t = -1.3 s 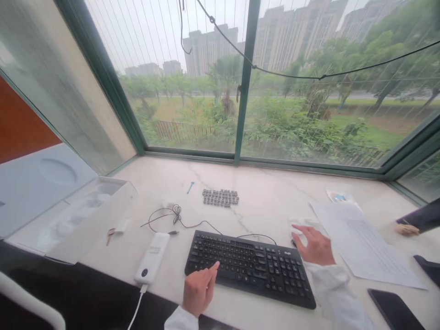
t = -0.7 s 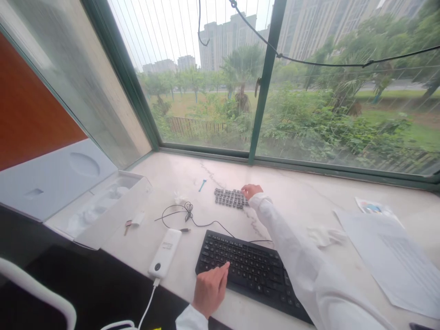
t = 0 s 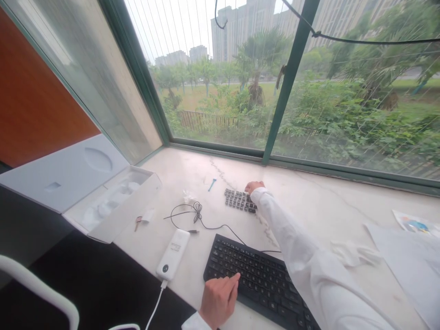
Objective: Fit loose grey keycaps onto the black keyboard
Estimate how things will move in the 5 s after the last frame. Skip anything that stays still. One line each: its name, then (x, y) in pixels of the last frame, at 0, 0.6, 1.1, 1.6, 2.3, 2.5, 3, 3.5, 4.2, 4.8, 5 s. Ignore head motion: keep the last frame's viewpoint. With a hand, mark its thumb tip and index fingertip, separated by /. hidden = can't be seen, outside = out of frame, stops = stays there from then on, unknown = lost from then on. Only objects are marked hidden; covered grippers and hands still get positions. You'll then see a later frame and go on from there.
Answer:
grey keycap: hidden (256, 237) (258, 258) stops
left hand: (234, 285)/(241, 276) (233, 285)/(240, 276) (251, 275)/(257, 268) (247, 277)/(255, 271) unknown
right hand: (245, 189)/(247, 189) (255, 234)/(255, 235) (257, 253)/(256, 255) (259, 254)/(257, 255) (259, 253)/(256, 253) (259, 252)/(257, 253) (259, 252)/(257, 254) (259, 252)/(258, 255) (262, 257)/(258, 257) stops

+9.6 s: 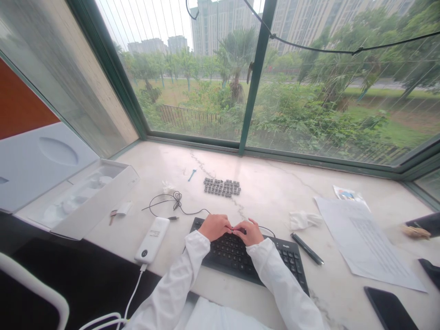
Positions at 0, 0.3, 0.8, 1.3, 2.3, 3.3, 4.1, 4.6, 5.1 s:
grey keycap: hidden hidden hidden hidden hidden hidden (227, 181) (233, 190) (235, 228)
left hand: (231, 231)/(231, 230) (231, 231)/(231, 231) (230, 230)/(232, 232) (218, 242)/(221, 239) (193, 256)/(200, 250) (193, 256)/(200, 251) (194, 256)/(200, 251) (194, 256)/(200, 251) (197, 258)/(202, 253)
right hand: (235, 230)/(234, 231) (235, 230)/(234, 233) (237, 232)/(234, 235) (237, 222)/(236, 224) (223, 181)/(222, 182) (230, 177)/(229, 178) (227, 180)/(227, 181) (233, 191)/(233, 191) (236, 229)/(236, 230)

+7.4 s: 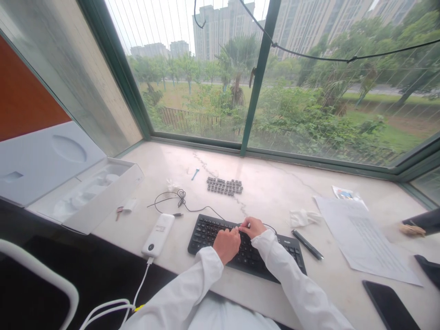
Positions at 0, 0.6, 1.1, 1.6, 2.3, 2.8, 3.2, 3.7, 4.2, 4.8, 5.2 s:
grey keycap: hidden hidden hidden hidden hidden hidden (239, 183) (236, 181) (233, 180) (241, 184) (250, 212)
left hand: (238, 236)/(238, 228) (229, 245)/(232, 237) (220, 255)/(225, 245) (220, 254)/(225, 246) stops
right hand: (240, 228)/(243, 229) (247, 226)/(244, 224) (244, 236)/(239, 230) (234, 234)/(230, 227) (229, 232)/(225, 226) (242, 235)/(237, 230) (248, 198)/(247, 198) (234, 179)/(235, 180) (232, 179)/(233, 180) (243, 187)/(240, 186) (252, 213)/(249, 212)

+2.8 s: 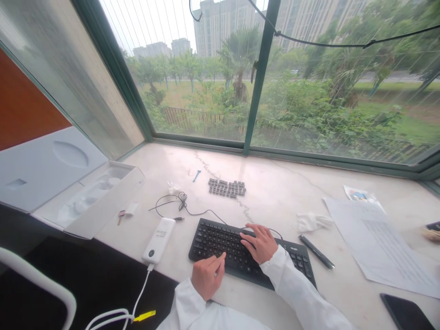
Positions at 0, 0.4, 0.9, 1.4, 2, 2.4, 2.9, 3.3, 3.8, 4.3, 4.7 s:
grey keycap: hidden (242, 184) (239, 182) (236, 181) (244, 186) (253, 216) (257, 230) (256, 234) (252, 235) (253, 233) (255, 243)
right hand: (245, 240)/(240, 235) (252, 201)/(251, 200) (237, 180)/(237, 180) (235, 180)/(236, 181) (246, 189)/(243, 188) (256, 217)/(253, 215) (258, 231)/(257, 227) (259, 236)/(256, 232) (255, 237)/(254, 232) (256, 235)/(254, 234) (270, 267)/(269, 259)

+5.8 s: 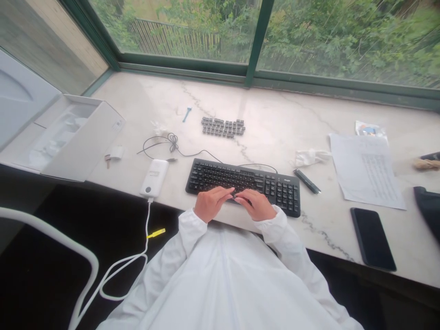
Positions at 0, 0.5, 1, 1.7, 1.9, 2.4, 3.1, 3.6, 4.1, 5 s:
grey keycap: (234, 194) (234, 193) (234, 196) (234, 199) (236, 197) (244, 172) stops
left hand: (230, 197)/(235, 189) (230, 199)/(235, 192) (229, 200)/(233, 195) (229, 202)/(235, 195) (232, 200)/(237, 195) (242, 173)/(244, 171) (242, 169)/(242, 169) (243, 168)/(242, 169) (242, 169)/(241, 169) (239, 169)/(239, 171)
right hand: (237, 198)/(235, 198) (238, 195)/(235, 202) (237, 195)/(234, 198) (235, 201)/(237, 198) (238, 198)/(238, 196) (246, 173)/(244, 172) (245, 170)/(244, 170) (245, 171)/(243, 170) stops

